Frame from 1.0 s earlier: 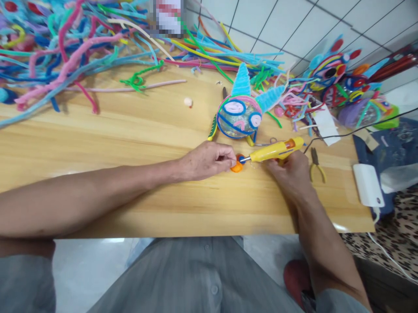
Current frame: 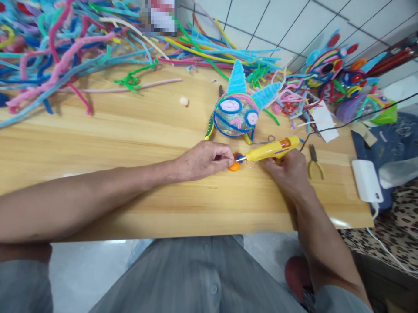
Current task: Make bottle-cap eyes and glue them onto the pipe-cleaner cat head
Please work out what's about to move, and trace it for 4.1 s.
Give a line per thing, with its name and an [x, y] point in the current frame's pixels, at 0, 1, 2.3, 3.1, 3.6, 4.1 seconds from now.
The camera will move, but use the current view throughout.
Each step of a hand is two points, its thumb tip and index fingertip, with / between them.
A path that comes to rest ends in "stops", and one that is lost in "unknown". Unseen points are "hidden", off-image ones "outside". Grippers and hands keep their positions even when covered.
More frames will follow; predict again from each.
yellow hot glue gun: [276, 149] [278, 149] [362, 164] stops
right hand: [267, 158]/[269, 160] [268, 159]/[270, 160] [352, 169]/[364, 172] unknown

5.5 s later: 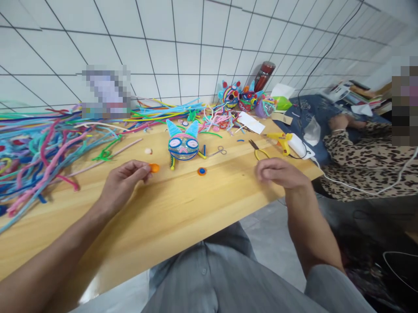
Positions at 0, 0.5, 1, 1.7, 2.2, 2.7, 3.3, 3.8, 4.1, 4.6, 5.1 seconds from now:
orange pipe-cleaner coil: [154, 168] [132, 160] [136, 163] [136, 165] [136, 164] [136, 164] [135, 166] [135, 166] [154, 174] [190, 171] [190, 175]
left hand: [154, 169]/[150, 173] [134, 164]/[129, 167] [136, 167]/[133, 167] [131, 166]/[130, 168] [132, 165]/[131, 167] [133, 164]/[131, 169] [132, 166]/[131, 170] [131, 166]/[130, 170] [149, 173]/[149, 179] [188, 170]/[188, 175] [185, 175]/[188, 176]

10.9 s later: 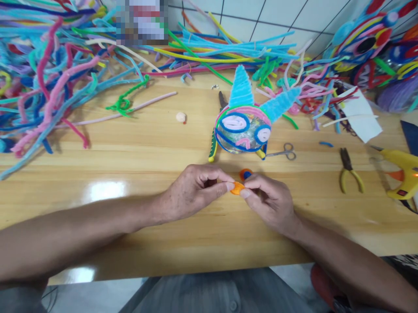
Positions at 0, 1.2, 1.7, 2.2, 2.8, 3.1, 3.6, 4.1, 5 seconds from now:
orange pipe-cleaner coil: [237, 188] [237, 188] [237, 188] [237, 188] [237, 189] [237, 189] [236, 189] [236, 189] [234, 196]
left hand: [234, 186]/[237, 191] [234, 186]/[236, 191] [234, 186]/[237, 191] [233, 186]/[236, 191] [234, 187]/[236, 192] [233, 187]/[234, 191] [233, 187]/[234, 193] [234, 187]/[234, 192] [231, 194]/[230, 199]
right hand: [241, 189]/[243, 197] [239, 189]/[243, 197] [240, 189]/[243, 197] [240, 190]/[244, 196] [240, 190]/[244, 196] [239, 189]/[244, 196] [240, 189]/[244, 196] [240, 189]/[243, 197] [266, 146]/[267, 147]

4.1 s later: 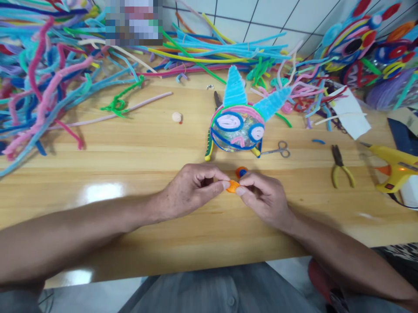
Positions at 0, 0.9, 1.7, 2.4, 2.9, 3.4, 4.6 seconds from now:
orange pipe-cleaner coil: [233, 187] [231, 194] [232, 195] [234, 197] [248, 245] [311, 244] [244, 176]
left hand: [230, 184]/[230, 190] [227, 192]/[227, 196] [227, 192]/[228, 197] [227, 191]/[230, 199] [237, 236]/[243, 245] [313, 248]/[295, 236] [245, 178]/[242, 181]
right hand: [236, 186]/[240, 194] [261, 144]/[261, 145] [254, 147]/[253, 147] [282, 146]/[278, 140] [248, 176]/[246, 168] [196, 228]/[203, 234] [247, 176]/[250, 185]

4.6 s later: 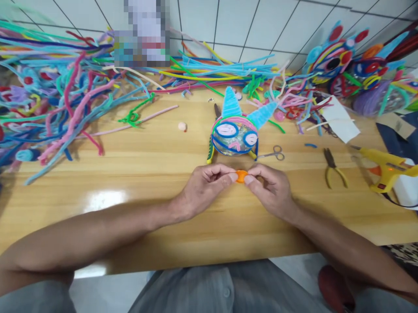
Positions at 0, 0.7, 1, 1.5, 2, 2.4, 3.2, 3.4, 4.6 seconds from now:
orange pipe-cleaner coil: [241, 177] [242, 181] [242, 182] [242, 182] [242, 184] [241, 182] [241, 185] [241, 185] [240, 181]
left hand: [241, 177]/[239, 181] [242, 182]/[239, 186] [242, 182]/[239, 186] [241, 183]/[240, 186] [240, 184]/[240, 188] [239, 183]/[239, 187] [241, 185]/[239, 191] [241, 186]/[239, 191] [240, 182]/[236, 186]

